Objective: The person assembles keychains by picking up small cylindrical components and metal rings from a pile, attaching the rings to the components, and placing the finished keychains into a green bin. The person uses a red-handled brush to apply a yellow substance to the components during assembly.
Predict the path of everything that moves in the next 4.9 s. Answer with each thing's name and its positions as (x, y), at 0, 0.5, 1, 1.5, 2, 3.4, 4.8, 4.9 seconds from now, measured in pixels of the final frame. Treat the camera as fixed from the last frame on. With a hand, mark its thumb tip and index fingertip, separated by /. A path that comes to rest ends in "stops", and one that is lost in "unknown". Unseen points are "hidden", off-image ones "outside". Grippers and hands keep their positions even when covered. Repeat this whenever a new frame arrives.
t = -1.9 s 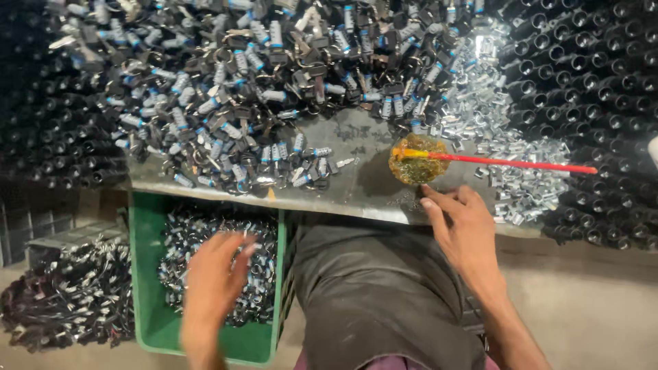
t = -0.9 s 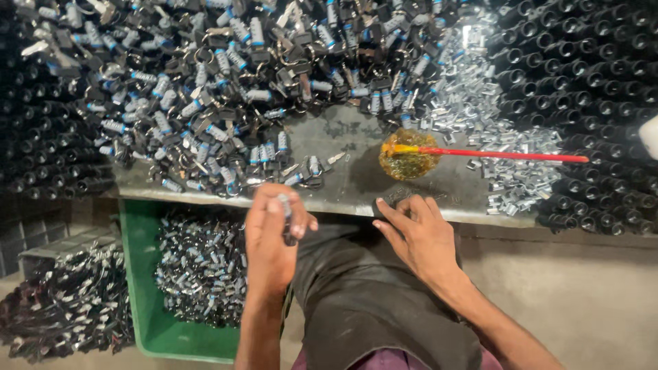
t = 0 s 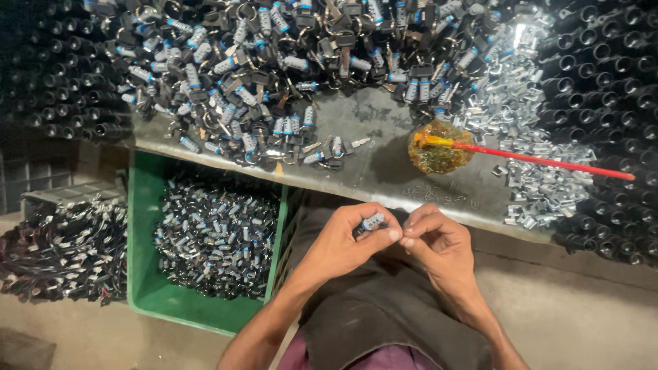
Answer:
grey and blue lock cylinder with keys: (372, 221) (381, 182) (391, 212) (400, 223) (397, 217) hidden hidden hidden
grey and blue lock cylinder with keys: (314, 157) (314, 157) (314, 157) (314, 157) (314, 157) hidden (395, 230) (392, 230)
left hand: (396, 235)/(396, 235) (389, 185)/(380, 182) (387, 221)/(394, 213) (391, 226)/(402, 219) (389, 226)/(391, 218) (315, 166)/(308, 154) (387, 232)/(399, 225) (381, 233)/(394, 222)
right hand: (402, 242)/(410, 236) (415, 219)/(422, 216) (403, 225)/(411, 223) (405, 238)/(421, 223) (412, 225)/(413, 217) (383, 212)/(379, 190) (404, 243)/(422, 221) (422, 236)/(450, 199)

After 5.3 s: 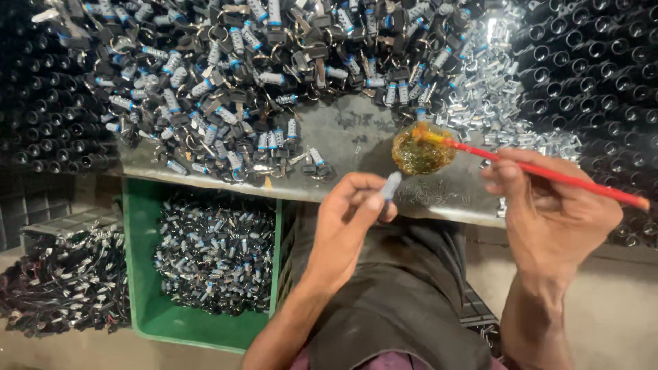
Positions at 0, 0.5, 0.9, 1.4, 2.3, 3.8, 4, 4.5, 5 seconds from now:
red-handled brush: (533, 170) (528, 177) (513, 171) (513, 171) (513, 171) (513, 171) (513, 171) (513, 171) (524, 176)
grey and blue lock cylinder with keys: (316, 156) (316, 156) (316, 156) (329, 159) (356, 194) (359, 202) (379, 223) (395, 249) (385, 171)
left hand: (379, 200)/(382, 188) (370, 185)/(386, 179) (256, 249)/(251, 236) (333, 163)/(322, 153) (366, 194)/(360, 189) (360, 206)/(367, 191) (375, 231)/(380, 219) (384, 249)/(395, 241) (372, 179)/(380, 172)
right hand: (513, 162)/(516, 157) (512, 171)/(510, 161) (414, 219)/(412, 199) (375, 214)/(382, 184) (389, 213)/(390, 204) (403, 215)/(408, 213) (391, 235)/(397, 230) (398, 257)/(413, 242) (517, 172)/(516, 168)

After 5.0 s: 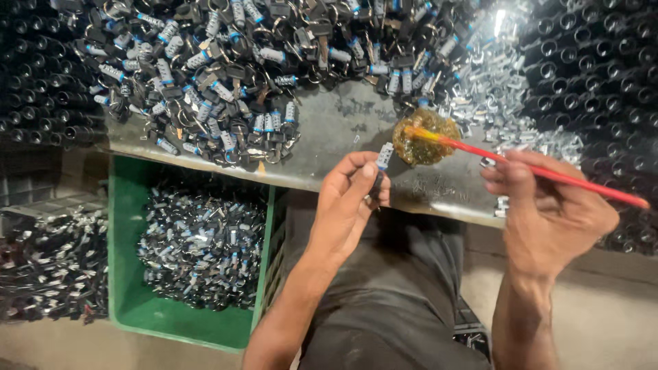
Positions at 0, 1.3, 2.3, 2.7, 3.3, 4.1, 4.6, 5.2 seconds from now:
red-handled brush: (528, 168) (511, 171) stops
grey and blue lock cylinder with keys: (290, 112) (304, 115) (305, 197) (333, 214) (346, 182) (375, 221) (375, 234) (376, 224)
left hand: (370, 166)/(379, 161) (308, 126)/(295, 114) (298, 193)/(312, 208) (339, 212)/(337, 211) (345, 191)/(363, 176) (372, 232)/(378, 221) (368, 241)/(379, 231) (366, 235)/(376, 221)
right hand: (521, 164)/(519, 161) (373, 217)/(369, 205) (355, 244)/(362, 244) (364, 237)/(366, 232) (369, 238)/(377, 237) (392, 239)/(397, 233) (386, 249)/(392, 239) (432, 229)/(454, 180)

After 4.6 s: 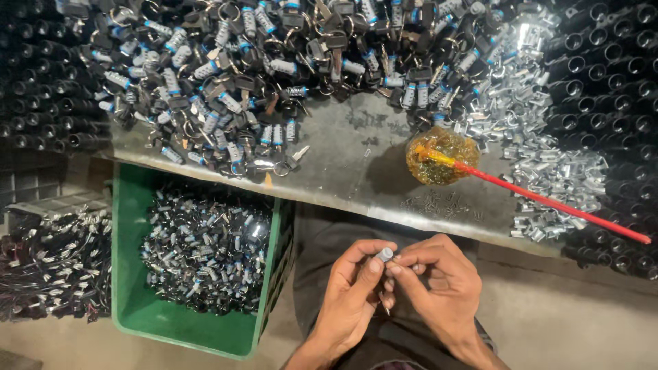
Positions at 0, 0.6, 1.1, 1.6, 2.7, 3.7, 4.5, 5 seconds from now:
red-handled brush: (535, 196) (535, 196) (563, 189) (534, 176) (534, 176) (534, 176) (534, 176) (554, 201)
grey and blue lock cylinder with keys: (386, 254) (388, 246) (408, 179) (390, 196) hidden hidden hidden hidden
grey and blue lock cylinder with keys: (291, 131) (291, 131) (291, 131) (291, 131) (289, 151) (381, 232) (382, 220) (416, 174)
left hand: (378, 261)/(390, 250) (377, 257)/(387, 240) (392, 186)/(402, 179) (367, 207)/(385, 196) (289, 156)/(279, 149) (376, 240)/(385, 229) (373, 234)/(378, 219) (396, 185)/(409, 179)
right hand: (396, 269)/(402, 259) (446, 252)/(470, 200) (564, 181)/(561, 178) (507, 198)/(492, 197) (343, 217)/(344, 179) (393, 245)/(400, 237) (498, 186)/(529, 158) (570, 197)/(566, 192)

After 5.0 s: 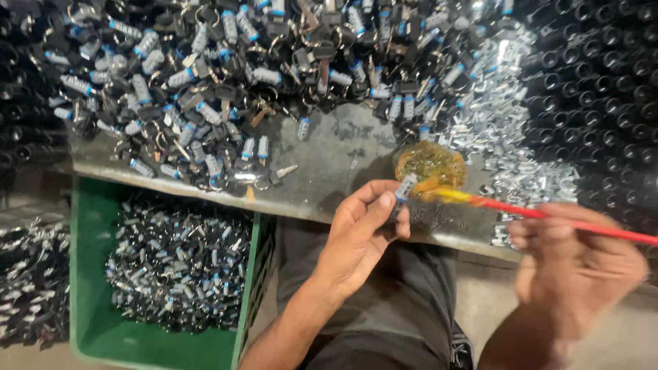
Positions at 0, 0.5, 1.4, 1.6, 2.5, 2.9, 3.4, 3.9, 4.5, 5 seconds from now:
red-handled brush: (541, 215) (536, 201) (536, 201) (536, 201) (536, 201) (536, 201) (536, 201) (536, 201) (540, 212) (544, 210)
grey and blue lock cylinder with keys: (303, 127) (303, 127) (326, 211) (356, 246) (361, 225) (364, 227) (372, 228) (381, 240) (377, 219) (396, 187)
left hand: (385, 199)/(397, 192) (234, 275)/(234, 260) (328, 211)/(338, 210) (375, 250)/(374, 250) (377, 230)/(379, 230) (373, 231)/(364, 237) (364, 233)/(374, 225) (374, 246)/(381, 240) (362, 231)/(365, 217) (378, 195)/(390, 189)
right hand: (554, 211)/(550, 206) (439, 234)/(434, 216) (378, 249)/(379, 239) (385, 262)/(392, 254) (389, 240)/(395, 235) (382, 244)/(385, 237) (387, 245)/(396, 238) (390, 252)/(399, 244) (510, 199)/(517, 192) (528, 201)/(521, 196)

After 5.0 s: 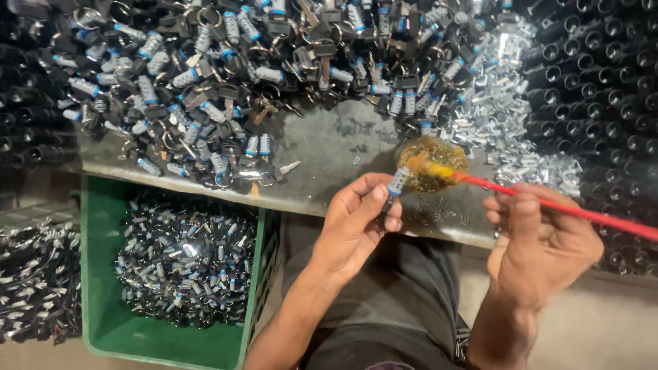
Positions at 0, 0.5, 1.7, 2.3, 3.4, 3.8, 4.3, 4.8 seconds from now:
red-handled brush: (545, 202) (527, 194) stops
grey and blue lock cylinder with keys: (252, 146) (252, 146) (351, 225) (380, 235) (327, 233) (359, 121) hidden hidden
left hand: (380, 190)/(392, 184) (243, 264)/(243, 248) (341, 215)/(352, 242) (373, 244)/(380, 236) (318, 240)/(328, 233) (348, 133)/(350, 112) unknown
right hand: (529, 194)/(522, 189) (376, 247)/(373, 221) (402, 245)/(408, 241) (388, 251)/(394, 243) (391, 262)/(399, 255) (358, 268)/(369, 264) unknown

